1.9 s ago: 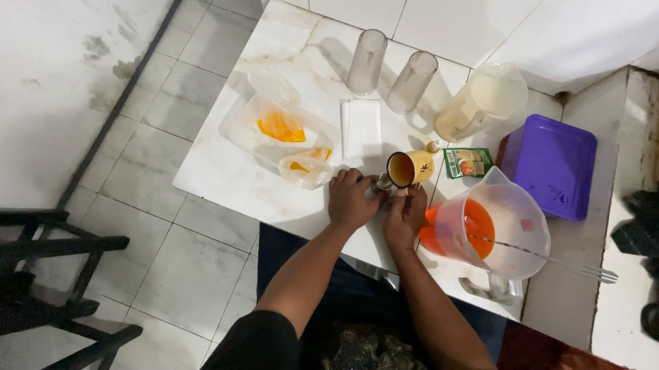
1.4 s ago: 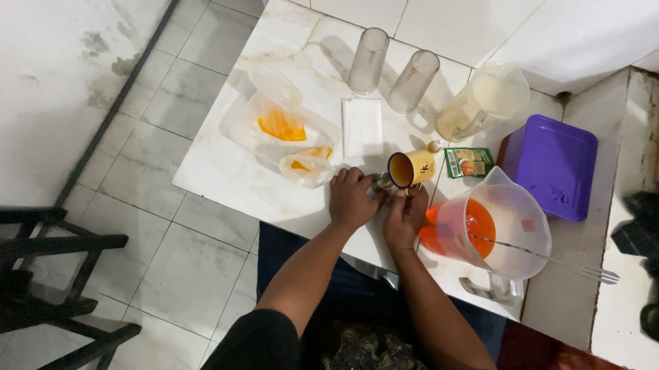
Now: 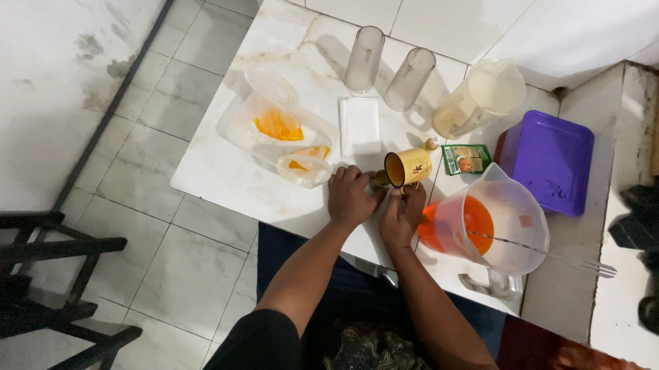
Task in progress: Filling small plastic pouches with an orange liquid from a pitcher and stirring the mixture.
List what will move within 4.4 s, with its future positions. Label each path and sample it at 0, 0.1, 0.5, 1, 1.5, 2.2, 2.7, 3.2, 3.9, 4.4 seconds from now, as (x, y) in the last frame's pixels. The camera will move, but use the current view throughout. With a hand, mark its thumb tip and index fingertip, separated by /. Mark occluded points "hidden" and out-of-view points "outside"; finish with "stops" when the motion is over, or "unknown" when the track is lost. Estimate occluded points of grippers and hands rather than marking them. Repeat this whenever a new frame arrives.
left hand: (383, 187)/(373, 178) (383, 186)/(373, 178) (379, 188)/(369, 186) (380, 187)/(373, 180) (373, 190)/(372, 183) (373, 190)/(373, 183) (366, 193)/(368, 190) (380, 188)/(373, 180) (382, 189)/(371, 182) (373, 205)/(369, 193)

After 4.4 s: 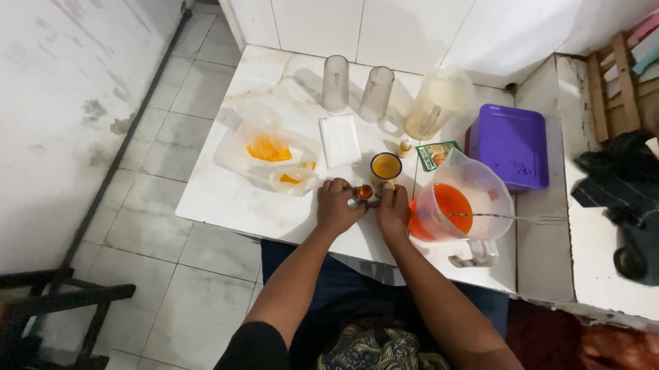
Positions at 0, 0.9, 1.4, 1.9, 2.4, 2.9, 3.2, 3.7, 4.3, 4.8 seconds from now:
yellow enamel mug: (386, 168) (402, 183) stops
small plastic pouch of orange liquid: (295, 178) (295, 178) (295, 178) (297, 173) (294, 168) (338, 222) (337, 228) (342, 221) (337, 229) (344, 228)
left hand: (363, 206)/(357, 196) (370, 215)/(359, 200) (328, 228)/(333, 216) (281, 166)/(278, 174) (283, 145)/(280, 154) (329, 213)/(328, 212) (324, 217)/(317, 221) (329, 211)/(322, 216) (318, 218)/(314, 211) (328, 220)/(336, 222)
right hand: (390, 183)/(385, 188) (392, 203)/(382, 211) (381, 220)/(396, 208) (379, 223)/(384, 218) (372, 223)/(377, 224) (353, 219)/(355, 199) (349, 223)/(353, 221) (360, 218)/(365, 221) (360, 220)/(358, 212) (362, 233)/(355, 237)

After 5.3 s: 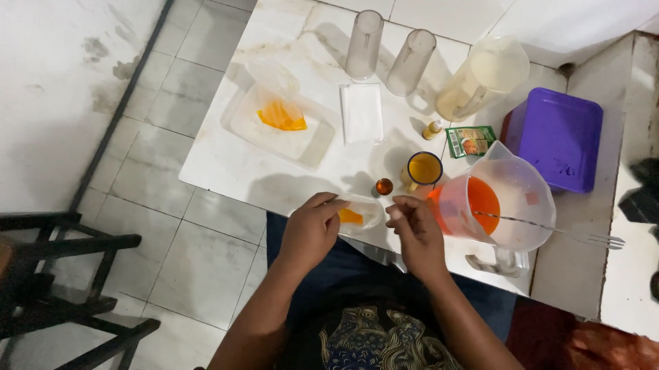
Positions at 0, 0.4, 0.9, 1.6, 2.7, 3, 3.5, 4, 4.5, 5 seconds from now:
steel jigger: (383, 187) (383, 187) (386, 185) (393, 182) (389, 181) (380, 186) (369, 174) (359, 172) (361, 174) (361, 179)
small plastic pouch of orange liquid: (355, 215) (357, 213) (361, 213) (369, 209) (372, 203) (368, 204) (351, 204) (348, 206) stops
left hand: (336, 212)/(348, 202) (335, 210)/(352, 199) (340, 210)/(358, 199) (350, 210)/(365, 191) (358, 195)/(374, 176) (359, 195)/(376, 175) (347, 192)/(361, 170) (341, 187)/(356, 166) (338, 191)/(352, 169) (334, 192)/(352, 172)
right hand: (397, 212)/(395, 200) (407, 192)/(389, 182) (410, 186)/(390, 177) (397, 203)/(399, 176) (388, 212)/(398, 170) (385, 215)/(390, 171) (371, 208)/(360, 168) (369, 199)/(346, 176) (366, 205)/(344, 180) (363, 210)/(344, 187)

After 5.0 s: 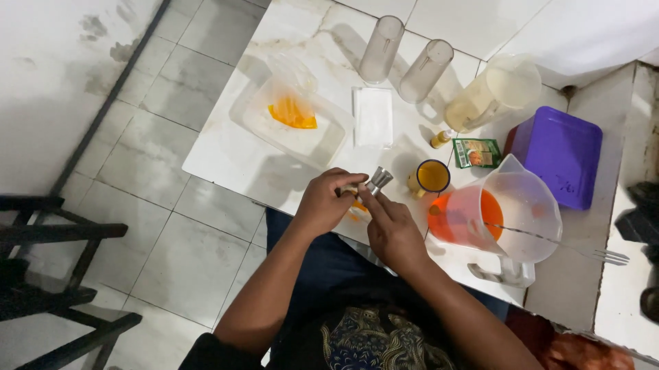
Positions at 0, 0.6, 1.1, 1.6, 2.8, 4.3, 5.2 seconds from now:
steel jigger: (376, 183) (391, 186) (392, 185) (392, 185) (392, 185) (392, 185) (384, 176)
small plastic pouch of orange liquid: (357, 209) (353, 208) (351, 203) (354, 208) (322, 126) (335, 122) (335, 122)
clear plastic pitcher of orange liquid: (497, 217) (497, 217) (497, 217) (497, 217) (497, 217) (497, 217) (493, 231)
left hand: (348, 194)/(367, 176) (330, 204)/(345, 182) (336, 196)/(337, 177) (339, 201)/(337, 190) (302, 106)/(300, 98) (351, 100)/(340, 79) (394, 186)/(379, 171)
right hand: (374, 214)/(359, 190) (386, 208)/(398, 173) (390, 203)/(401, 174) (375, 214)/(372, 208) (349, 122)/(349, 116) (436, 285)/(429, 293) (483, 285)/(489, 281)

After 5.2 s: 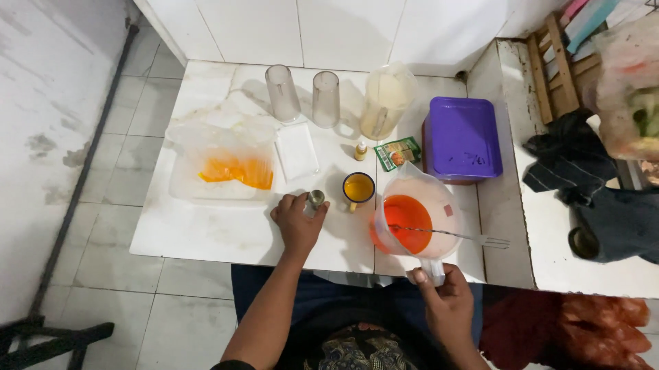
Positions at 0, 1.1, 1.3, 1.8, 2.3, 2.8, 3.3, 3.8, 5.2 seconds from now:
yellow enamel mug: (358, 189) (358, 190) (352, 195) (337, 203) (331, 203) stops
clear plastic pitcher of orange liquid: (416, 220) (412, 232) (412, 232) (412, 232) (412, 232) (414, 235) (395, 213) (389, 212) (400, 222)
long metal bar spoon with fork end: (449, 233) (425, 220) (426, 234) (446, 218) (438, 231) (424, 222) (412, 192) (395, 186) (411, 207)
left hand: (326, 205)/(309, 196) (359, 209)/(353, 212) (350, 214)/(346, 220) (334, 221)/(331, 221) (333, 228)/(317, 219) (419, 278)/(411, 224) (377, 245)/(362, 221) (403, 281)/(392, 232) (402, 294)/(392, 234)
right hand: (420, 273)/(426, 268) (449, 208)/(434, 218) (438, 214)/(431, 228) (453, 213)/(450, 218) (446, 220)/(439, 225) (436, 209)/(422, 229) (424, 190)/(413, 200) (404, 187)/(399, 188) (414, 195)/(423, 204)

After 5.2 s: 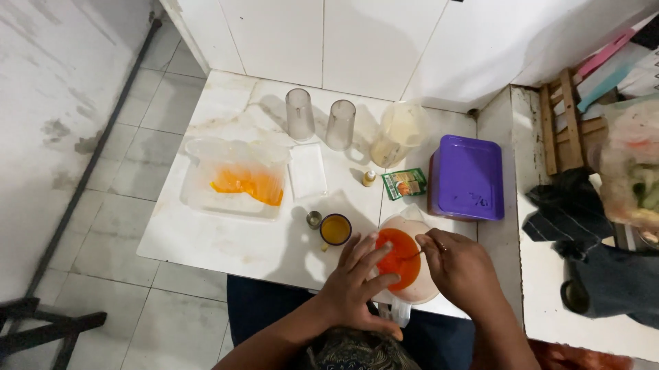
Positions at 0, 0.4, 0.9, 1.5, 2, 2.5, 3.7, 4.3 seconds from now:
clear plastic pitcher of orange liquid: (404, 259) (403, 260) (404, 261) (400, 235) (400, 230) stops
long metal bar spoon with fork end: (417, 253) (416, 261) (415, 263) (420, 226) (421, 240) (417, 237) (404, 218) (410, 233)
left hand: (401, 338)/(397, 278) (402, 337)/(400, 277) (403, 339)/(400, 277) (403, 314)/(387, 259) (396, 300)/(389, 256) (404, 305)/(398, 261) (410, 295)/(391, 261) (410, 295)/(390, 261)
right hand: (422, 241)/(428, 250) (418, 241)/(424, 260) (419, 242)/(427, 263) (420, 224)/(423, 231) (416, 213)/(422, 228) (415, 213)/(423, 226) (409, 205)/(409, 217) (412, 214)/(411, 234)

